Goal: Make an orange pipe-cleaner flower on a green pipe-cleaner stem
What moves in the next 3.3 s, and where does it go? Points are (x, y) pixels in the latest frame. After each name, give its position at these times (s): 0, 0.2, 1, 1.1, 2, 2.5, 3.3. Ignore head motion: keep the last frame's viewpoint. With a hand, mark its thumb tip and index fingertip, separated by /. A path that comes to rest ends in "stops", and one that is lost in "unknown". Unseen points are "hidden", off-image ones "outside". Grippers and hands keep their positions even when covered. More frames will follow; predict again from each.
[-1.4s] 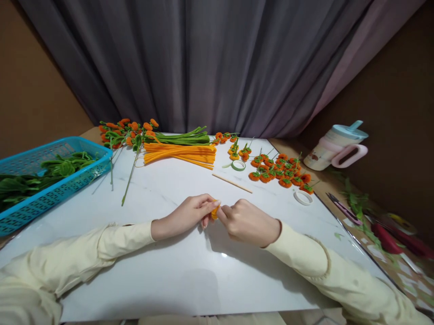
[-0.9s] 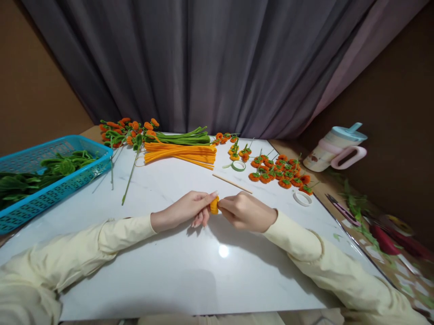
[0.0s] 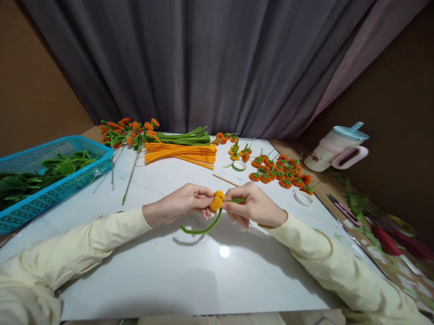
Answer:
orange pipe-cleaner flower with green stem: (217, 201) (215, 203) (215, 198) (214, 200) (216, 202) (216, 209) (207, 188)
left hand: (219, 204)/(218, 209) (217, 207)/(218, 208) (219, 201)/(221, 206) (218, 202)/(220, 208) (215, 196)/(215, 198) (217, 202)/(211, 206) (200, 185)/(207, 187)
right hand: (218, 209)/(224, 214) (220, 207)/(225, 216) (224, 202)/(224, 209) (223, 201)/(222, 208) (218, 209)/(220, 200) (224, 212)/(221, 210) (210, 189)/(211, 187)

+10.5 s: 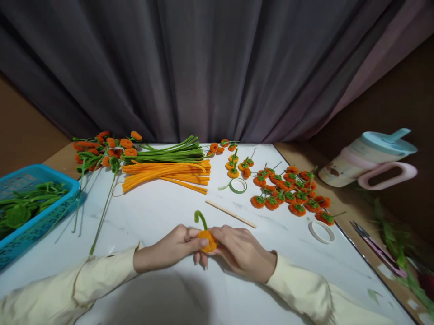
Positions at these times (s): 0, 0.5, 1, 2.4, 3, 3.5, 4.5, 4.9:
left hand: (211, 240)/(211, 259) (207, 228)/(205, 240) (206, 247)/(210, 226) (205, 253)/(209, 235) (197, 238)/(205, 233) (199, 235)/(207, 234) (208, 232)/(204, 230) (211, 239)/(208, 242)
right hand: (214, 252)/(206, 236) (215, 247)/(216, 248) (219, 243)/(212, 236) (227, 248)/(214, 249) (233, 241)/(221, 243) (233, 241)/(219, 243) (229, 245)/(219, 245) (226, 247)/(215, 246)

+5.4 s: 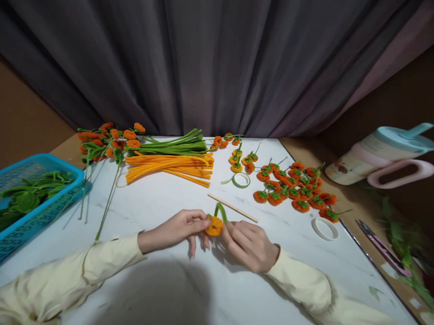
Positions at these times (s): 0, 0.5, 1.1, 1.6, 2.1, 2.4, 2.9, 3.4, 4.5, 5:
orange pipe-cleaner flower with green stem: (214, 226) (208, 230) (205, 221) (209, 228) (212, 228) (214, 225) (212, 228) (211, 223) (207, 217) (207, 222)
left hand: (211, 222)/(211, 233) (210, 218)/(211, 245) (207, 232)/(214, 211) (206, 236)/(217, 214) (203, 236)/(217, 211) (205, 218)/(211, 224) (211, 229)/(210, 231) (209, 227)/(213, 233) (206, 217)/(208, 224) (204, 223)/(207, 227)
right hand: (226, 240)/(218, 234) (222, 246)/(215, 234) (222, 227)/(219, 224) (214, 228)/(216, 237) (211, 226)/(215, 234) (217, 224)/(220, 231) (214, 227)/(218, 232) (213, 232)/(205, 211) unknown

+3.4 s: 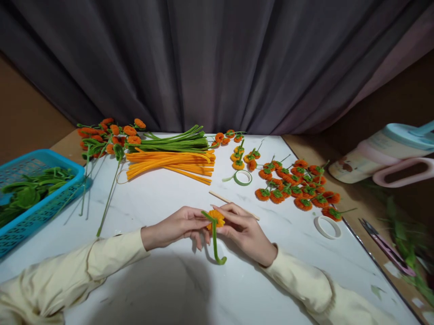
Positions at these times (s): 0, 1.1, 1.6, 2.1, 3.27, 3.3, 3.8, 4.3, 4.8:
orange pipe-cleaner flower with green stem: (215, 220) (210, 214) (210, 219) (208, 222) (211, 242) (211, 242) (213, 237) (213, 235) (211, 239)
left hand: (212, 224)/(217, 229) (209, 214)/(211, 220) (208, 220)/(210, 224) (207, 222)/(206, 227) (211, 236)/(204, 249) (211, 236)/(204, 249) (212, 232)/(208, 243) (213, 231)/(192, 246) (212, 234)/(192, 246)

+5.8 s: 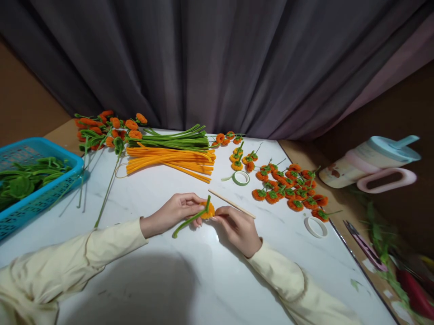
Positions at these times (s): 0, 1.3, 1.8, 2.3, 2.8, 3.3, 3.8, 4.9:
left hand: (206, 208)/(206, 208) (208, 207)/(206, 204) (206, 202)/(205, 210) (208, 210)/(206, 213) (207, 213)/(206, 214) (204, 205)/(212, 208) (207, 206)/(212, 209) (197, 210)/(206, 203)
right hand: (216, 217)/(215, 217) (218, 219)/(210, 214) (219, 222)/(209, 216) (221, 225)/(208, 222) (219, 227)/(206, 221) (221, 220)/(212, 217) (218, 224)/(208, 221) (220, 213)/(214, 213)

